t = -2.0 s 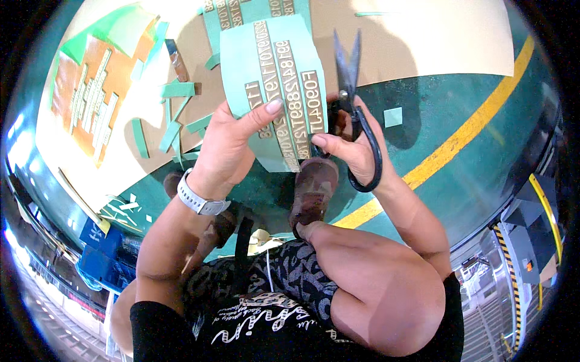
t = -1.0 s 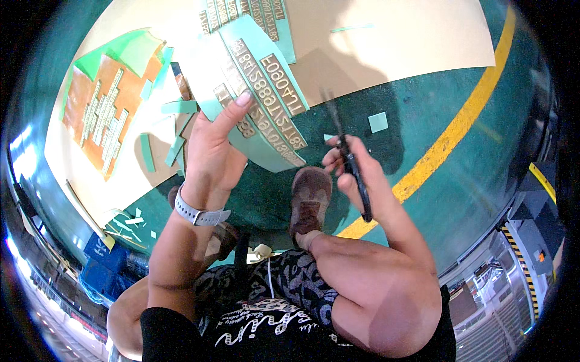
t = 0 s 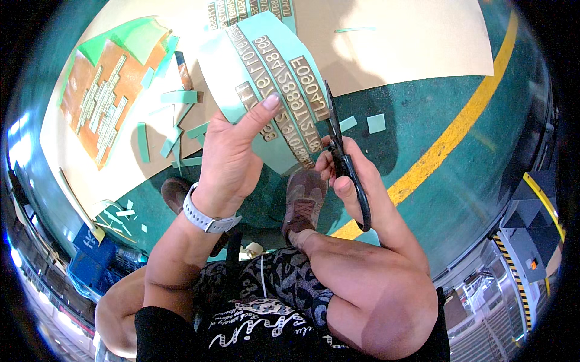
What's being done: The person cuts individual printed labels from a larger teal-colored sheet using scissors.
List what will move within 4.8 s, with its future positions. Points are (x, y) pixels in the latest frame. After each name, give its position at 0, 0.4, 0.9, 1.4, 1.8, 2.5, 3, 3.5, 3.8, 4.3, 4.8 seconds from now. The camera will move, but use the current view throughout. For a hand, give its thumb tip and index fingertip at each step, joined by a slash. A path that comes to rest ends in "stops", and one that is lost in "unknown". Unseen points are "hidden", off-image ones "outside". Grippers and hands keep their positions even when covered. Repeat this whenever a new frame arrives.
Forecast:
teal sheet with four rows of raised numbers: (265, 89) (266, 89) (265, 87) (259, 86) (256, 86) (259, 88) (264, 87) (269, 87) (269, 86) (271, 85) (276, 85)
left hand: (274, 97)/(274, 75) (276, 97)/(274, 75) (279, 98)/(275, 76) (273, 95)/(269, 72) (271, 94)/(268, 72) (273, 95)/(270, 74) (280, 98)/(278, 76) (280, 101)/(277, 77) (281, 100)/(278, 76) (284, 105)/(280, 76) (288, 106)/(287, 79)
right hand: (335, 184)/(327, 144) (337, 183)/(329, 143) (330, 178)/(331, 142) (325, 177)/(332, 148) (321, 174)/(331, 151) (322, 172)/(330, 149) (329, 166)/(333, 154) (326, 168)/(331, 148) (328, 163)/(332, 154) (336, 163)/(331, 158) (336, 162)/(333, 158)

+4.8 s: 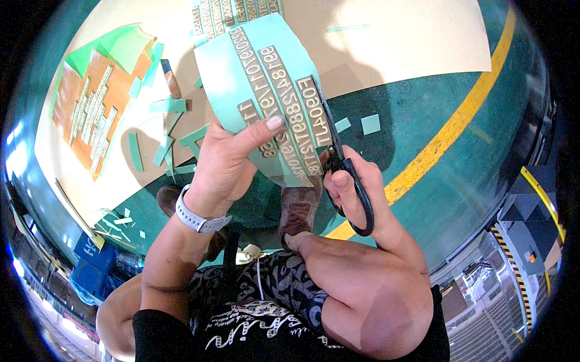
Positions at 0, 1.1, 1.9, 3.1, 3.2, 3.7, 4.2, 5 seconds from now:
black scissors: (337, 156) (338, 161) (346, 193) (343, 202) (342, 202) (340, 197) (337, 184) (347, 190)
teal sheet with four rows of raised numbers: (263, 97) (271, 112) (265, 120) (265, 125) (265, 125) (257, 123) (271, 115) (298, 97)
left hand: (276, 120)/(275, 89) (270, 138)/(276, 105) (244, 162)/(258, 114) (240, 174)/(257, 118) (239, 174)/(256, 117) (236, 169)/(254, 113) (262, 142)/(276, 114) (306, 127)/(304, 100)
right hand: (327, 175)/(325, 167) (341, 191)/(328, 167) (346, 234)/(337, 195) (334, 241)/(339, 199) (335, 241)/(339, 199) (328, 233)/(337, 197) (325, 219)/(324, 180) (341, 217)/(331, 173)

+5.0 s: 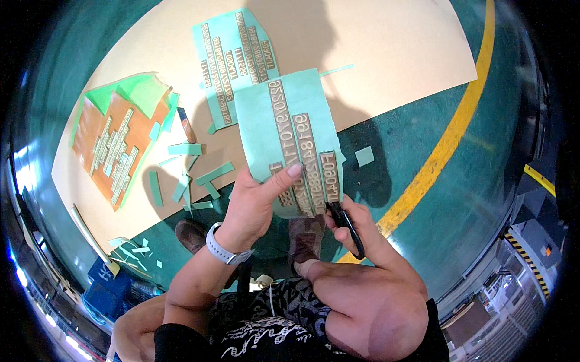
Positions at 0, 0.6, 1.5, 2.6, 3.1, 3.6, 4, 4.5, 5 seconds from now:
black scissors: (339, 215) (344, 216) (346, 207) (359, 118) (351, 186) (343, 178) stops
teal sheet with four rows of raised numbers: (290, 143) (289, 147) (291, 143) (296, 119) (300, 123) (307, 126) stops
left hand: (296, 166)/(295, 145) (305, 173)/(305, 156) (294, 179)/(294, 150) (301, 139)/(306, 143) (322, 132)/(320, 130) (330, 135)/(328, 133) stops
right hand: (333, 237)/(326, 203) (334, 241)/(327, 196) (355, 243)/(332, 203) (343, 130)/(345, 122) (351, 195)/(337, 188) (342, 181)/(333, 184) stops

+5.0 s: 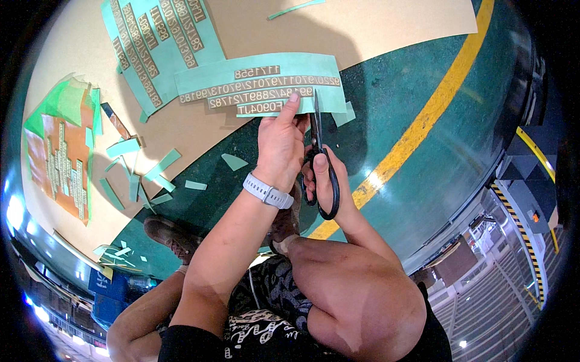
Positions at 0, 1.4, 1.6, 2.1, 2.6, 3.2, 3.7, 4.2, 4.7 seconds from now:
black scissors: (317, 148) (316, 148) (316, 148) (314, 145) (313, 143) (319, 186) (290, 169) (287, 172) (283, 169)
teal sheet with four rows of raised numbers: (261, 86) (258, 85) (258, 86) (257, 86) (255, 85) (235, 89) (221, 101) stops
left hand: (294, 95)/(294, 89) (292, 95)/(289, 89) (292, 97)/(289, 90) (292, 97)/(289, 90) (289, 96)/(286, 90) (257, 113)/(260, 106) (233, 139)/(236, 133) stops
right hand: (317, 155)/(304, 156) (309, 152)/(304, 160) (311, 151)/(309, 164) (309, 148)/(308, 161) (306, 145)/(308, 159) (320, 201)/(315, 195) (288, 179)/(301, 182) (285, 184)/(287, 181) (280, 181)/(284, 178)

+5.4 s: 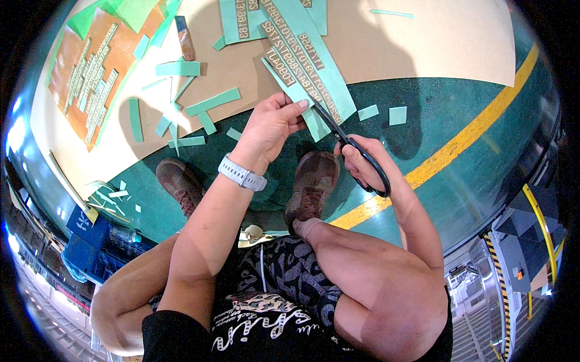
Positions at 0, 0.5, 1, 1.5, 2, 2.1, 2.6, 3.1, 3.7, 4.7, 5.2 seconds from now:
black scissors: (345, 140) (344, 140) (341, 136) (337, 133) (335, 132) (334, 131) (333, 130) (333, 128) (385, 131) (351, 175) (346, 167)
left hand: (305, 101)/(305, 98) (303, 101)/(307, 95) (307, 102)/(310, 95) (308, 103)/(312, 96) (306, 103)/(310, 95) (305, 103)/(310, 95) (304, 102)/(310, 94) (302, 112)/(309, 99) (295, 126)/(287, 120) (310, 119)/(305, 111) (317, 122)/(313, 116)
right hand: (342, 147)/(339, 156) (341, 149)/(340, 154) (336, 142)/(336, 151) (333, 138)/(331, 146) (330, 139)/(331, 146) (329, 138)/(332, 146) (326, 134)/(331, 143) (325, 137)/(330, 140) (369, 130)/(371, 127) (346, 184)/(346, 185) (344, 175)/(337, 173)

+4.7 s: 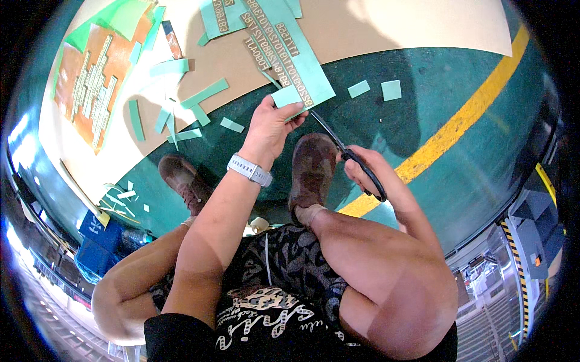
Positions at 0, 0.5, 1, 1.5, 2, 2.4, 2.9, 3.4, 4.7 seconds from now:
black scissors: (347, 154) (340, 145) (340, 142) (341, 140) (343, 141) (343, 142) (342, 140) (343, 139) (337, 133)
left hand: (299, 102)/(295, 96) (306, 103)/(303, 99) (308, 102)/(306, 98) (310, 101)/(308, 98) (311, 100)/(310, 97) (311, 101)/(310, 98) (312, 100)/(312, 97) (313, 101)/(312, 98) (311, 105)/(310, 102)
right hand: (342, 163)/(344, 165) (337, 153)/(333, 154) (337, 146)/(331, 150) (340, 146)/(333, 147) (339, 149)/(337, 151) (340, 149)/(337, 150) (339, 145)/(337, 151) (340, 145)/(337, 151) (331, 138)/(333, 148)

